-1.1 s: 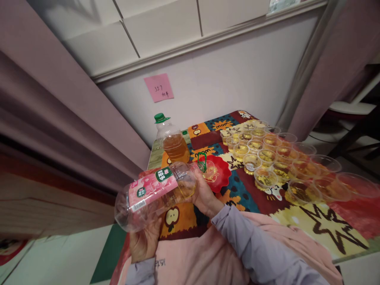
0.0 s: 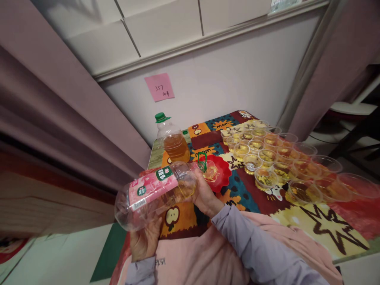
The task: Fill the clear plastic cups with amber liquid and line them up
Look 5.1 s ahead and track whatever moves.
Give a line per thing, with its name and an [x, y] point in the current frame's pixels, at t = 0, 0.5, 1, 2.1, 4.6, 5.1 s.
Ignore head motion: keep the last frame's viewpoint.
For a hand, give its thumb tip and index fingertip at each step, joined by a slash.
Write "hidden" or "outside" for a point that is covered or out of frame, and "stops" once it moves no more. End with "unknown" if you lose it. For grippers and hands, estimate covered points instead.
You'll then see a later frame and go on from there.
clear plastic bottle with pink label and green handle: [157, 194] [158, 194] [158, 194] [158, 194] [157, 164] [158, 164]
left hand: [131, 222]/[141, 199] [132, 221]/[140, 198] [132, 220]/[141, 198] [131, 222]/[141, 197] [172, 178]/[158, 175] unknown
right hand: [196, 168]/[180, 171] [195, 168]/[180, 172] [195, 168]/[180, 172] [196, 168]/[180, 172] [187, 184]/[185, 196] [222, 178]/[222, 175]

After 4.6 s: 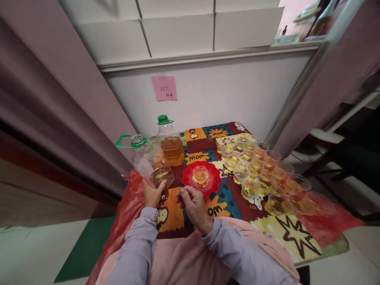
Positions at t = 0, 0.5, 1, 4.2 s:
clear plastic cup: [201, 177] [201, 177] [198, 177] [228, 191]
right hand: [182, 187]/[178, 199] [213, 185]/[214, 183] [194, 182]/[197, 164] [207, 208]/[206, 207]

